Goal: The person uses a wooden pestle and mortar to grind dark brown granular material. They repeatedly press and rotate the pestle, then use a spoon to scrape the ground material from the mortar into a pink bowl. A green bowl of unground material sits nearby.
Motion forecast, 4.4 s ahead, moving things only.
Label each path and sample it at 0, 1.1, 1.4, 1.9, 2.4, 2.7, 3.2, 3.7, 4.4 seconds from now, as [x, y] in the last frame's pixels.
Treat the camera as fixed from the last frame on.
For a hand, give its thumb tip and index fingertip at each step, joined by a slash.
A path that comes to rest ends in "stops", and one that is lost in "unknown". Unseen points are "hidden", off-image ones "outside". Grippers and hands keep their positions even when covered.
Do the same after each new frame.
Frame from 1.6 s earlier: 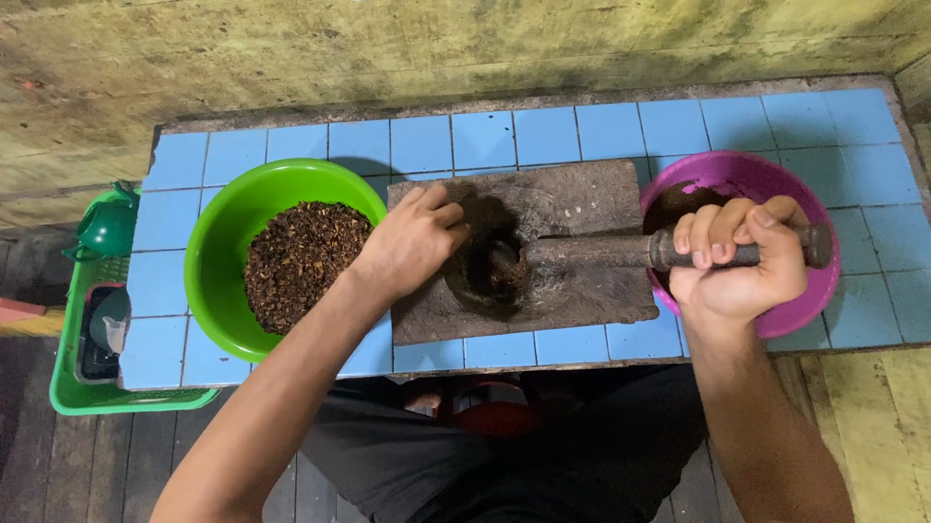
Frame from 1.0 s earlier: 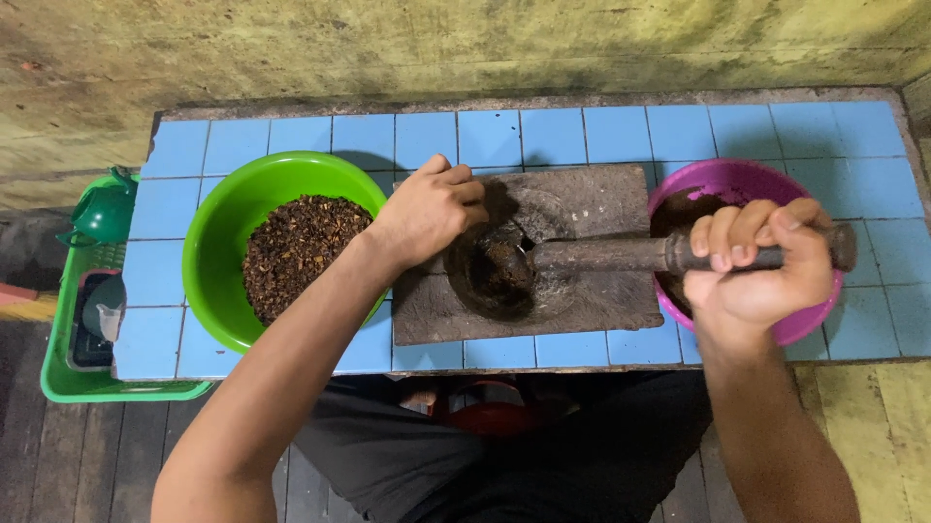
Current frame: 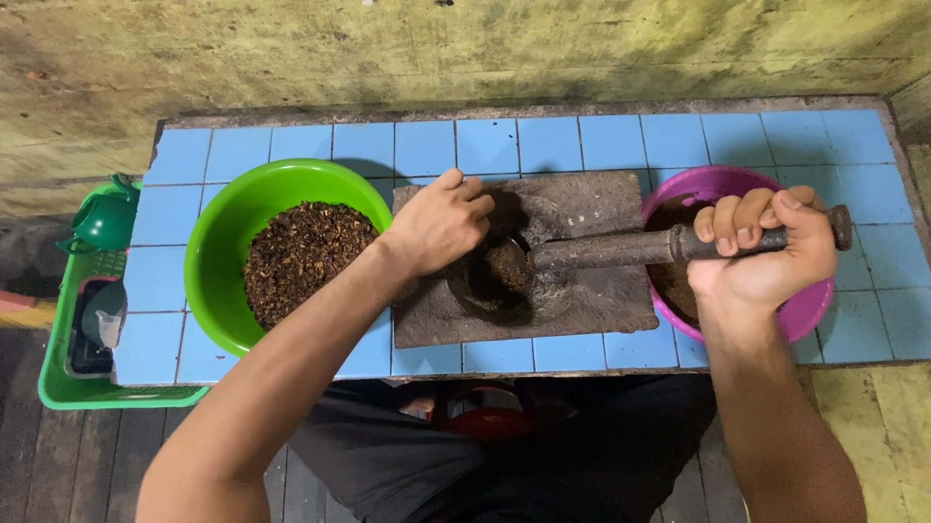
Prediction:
metal spoon: [511, 235] hidden hidden [475, 288] [479, 271] [493, 260] [487, 258] [489, 258] [482, 270]
left hand: [471, 227]/[464, 233] [449, 272]/[461, 259] [454, 283]/[438, 296] [428, 296]/[411, 298] [453, 297]/[438, 292] [452, 277]/[481, 250] [451, 285]/[480, 249] [442, 268]/[483, 245] [434, 285]/[471, 258]
right hand: [779, 207]/[770, 231] [769, 213]/[761, 240] [768, 216]/[762, 240] [772, 216]/[766, 240] [766, 212]/[756, 237] [762, 211]/[756, 235] [752, 206]/[746, 230] [759, 211]/[752, 232] [758, 213]/[752, 237]

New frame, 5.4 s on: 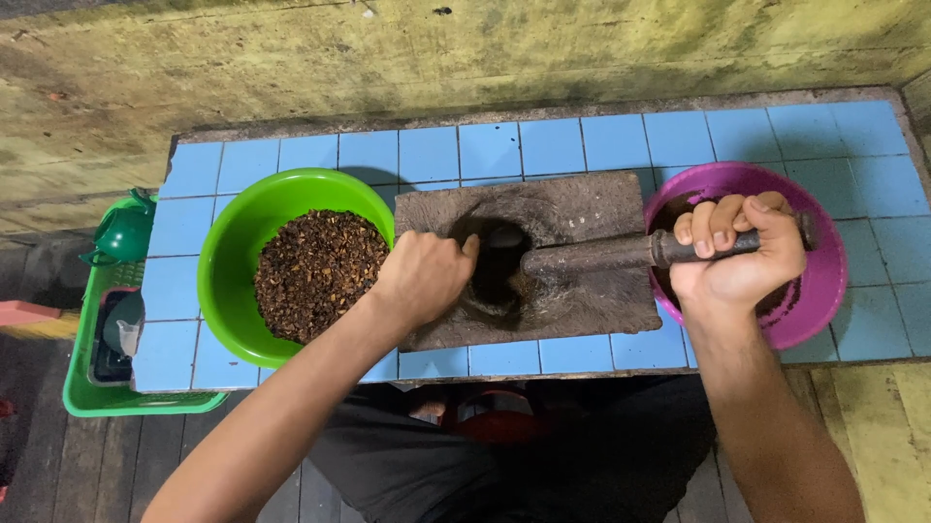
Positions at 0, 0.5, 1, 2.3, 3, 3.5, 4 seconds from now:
metal spoon: [492, 240] [489, 274] hidden hidden hidden [478, 264] [491, 247]
left hand: [444, 263]/[478, 232] [447, 294]/[480, 265] [456, 295]/[453, 291] [462, 280]/[460, 287] [441, 262]/[478, 233] [424, 268]/[467, 250] [461, 255]/[472, 241]
right hand: [747, 212]/[744, 234] [746, 212]/[741, 234] [745, 213]/[741, 238] [745, 214]/[739, 241] [744, 215]/[740, 241] [742, 215]/[738, 238] [782, 205]/[769, 230]

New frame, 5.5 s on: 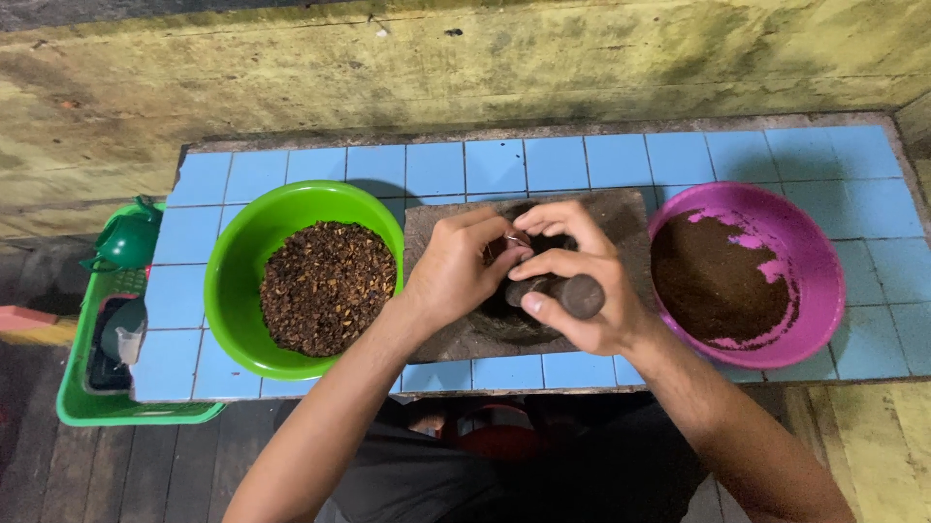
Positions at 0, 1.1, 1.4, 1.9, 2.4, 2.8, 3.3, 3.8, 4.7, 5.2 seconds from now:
dark wooden pestle: [545, 291] [455, 258] [441, 277] [411, 291] [408, 284] [409, 286] [410, 286] [405, 288] [411, 268] [413, 268]
metal spoon: [515, 240] [572, 255] [576, 284] [579, 273] [575, 264] [577, 265] [566, 288] [555, 268] [555, 298] [557, 281]
left hand: [522, 250]/[513, 246] [481, 254]/[476, 248] [432, 231]/[434, 258] [318, 265]/[333, 297] [303, 269]/[336, 289] [300, 269]/[338, 285] [316, 269]/[338, 280] [298, 267]/[333, 286] [315, 244]/[345, 268] [312, 244]/[346, 265]
right hand: [522, 299]/[514, 275] [588, 252]/[593, 251] [626, 315]/[604, 296] [624, 311]/[612, 302] [622, 305]/[601, 280] [625, 311]/[602, 283] [615, 332]/[592, 306] [611, 290]/[579, 269] [593, 318]/[578, 311] [609, 300]/[580, 281]

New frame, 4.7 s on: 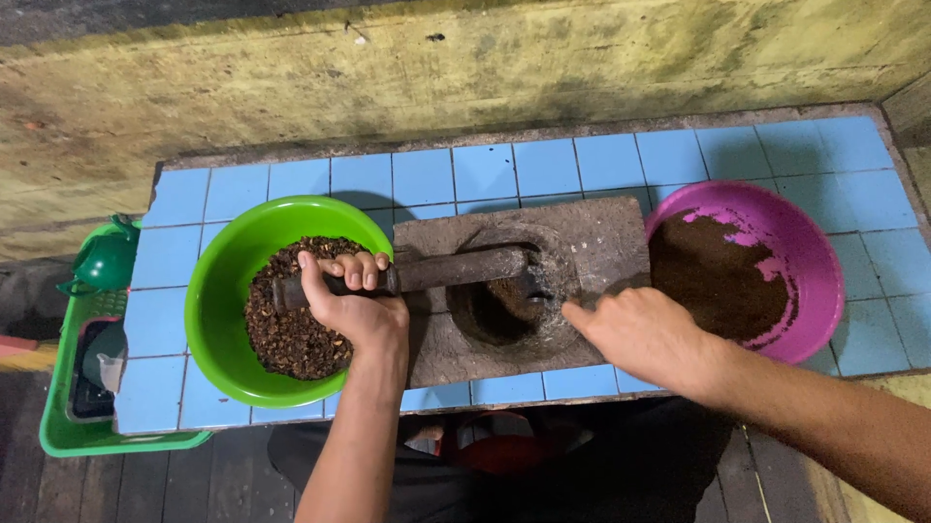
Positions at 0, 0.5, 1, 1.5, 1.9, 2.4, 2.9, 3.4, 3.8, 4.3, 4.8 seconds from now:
metal spoon: [553, 299] [555, 282] [537, 283] [541, 279] [544, 267] [545, 275] [541, 272] [540, 267] [557, 283] [536, 288] [541, 272]
right hand: [593, 318]/[577, 311] [609, 299]/[578, 281] [585, 296]/[562, 278] [589, 291]/[571, 277] [569, 283]/[556, 281] [574, 294]/[568, 293] [575, 281]/[564, 278] [583, 282]/[558, 278] [602, 289]/[589, 296] [577, 280]/[575, 297] [577, 290]/[562, 284]

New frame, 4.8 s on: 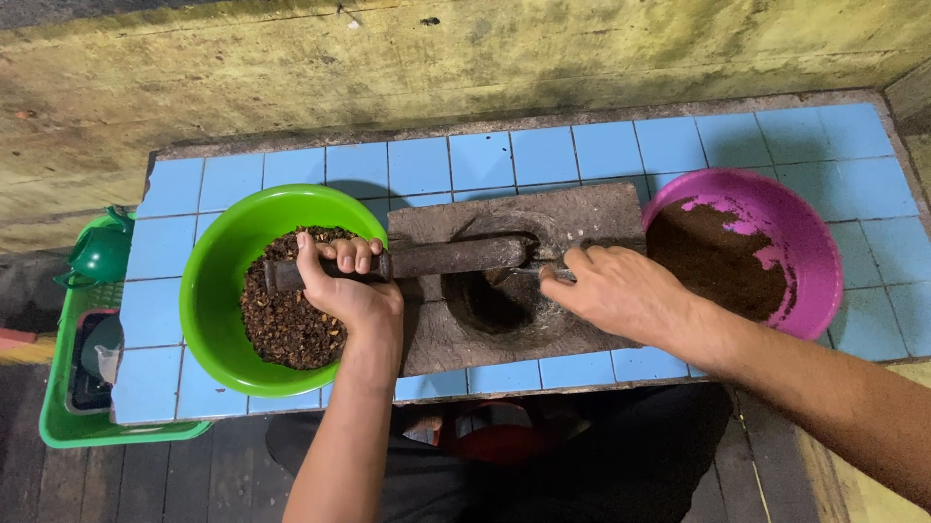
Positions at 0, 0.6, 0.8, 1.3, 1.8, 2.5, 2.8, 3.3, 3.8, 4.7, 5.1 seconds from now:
metal spoon: [535, 266] [541, 293] [536, 300] [537, 257] [517, 270] [526, 264] [518, 271] [538, 278] [538, 277] [537, 266] [539, 268]
right hand: [572, 283]/[557, 277] [584, 298]/[563, 292] [580, 295]/[565, 298] [576, 272]/[553, 262] [551, 274]/[542, 275] [558, 271]/[552, 265] [557, 279]/[550, 276] [581, 288]/[563, 287] [585, 289]/[563, 283] [578, 279]/[563, 273] [585, 281]/[561, 273]

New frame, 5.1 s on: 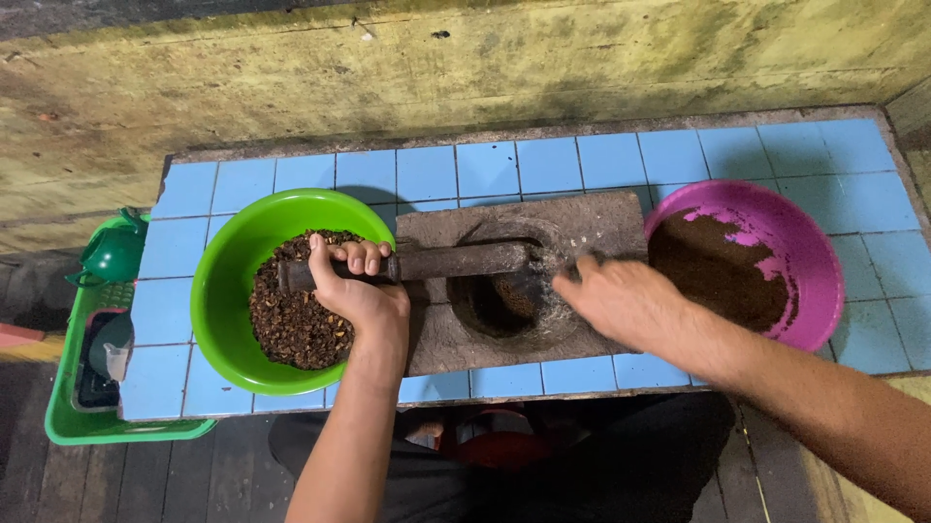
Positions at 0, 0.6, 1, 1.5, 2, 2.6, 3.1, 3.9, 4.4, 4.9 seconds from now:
metal spoon: [543, 273] [526, 292] [513, 306] [531, 318] [551, 290] [535, 301] [536, 287] [548, 287] [550, 269] [548, 271]
right hand: [587, 287]/[565, 279] [535, 287]/[535, 293] [536, 332]/[528, 337] [581, 322]/[553, 316] [603, 285]/[576, 287] [586, 302]/[556, 301] [583, 294]/[558, 287] [587, 290]/[575, 285] [597, 285]/[582, 281] [587, 281]/[575, 274]

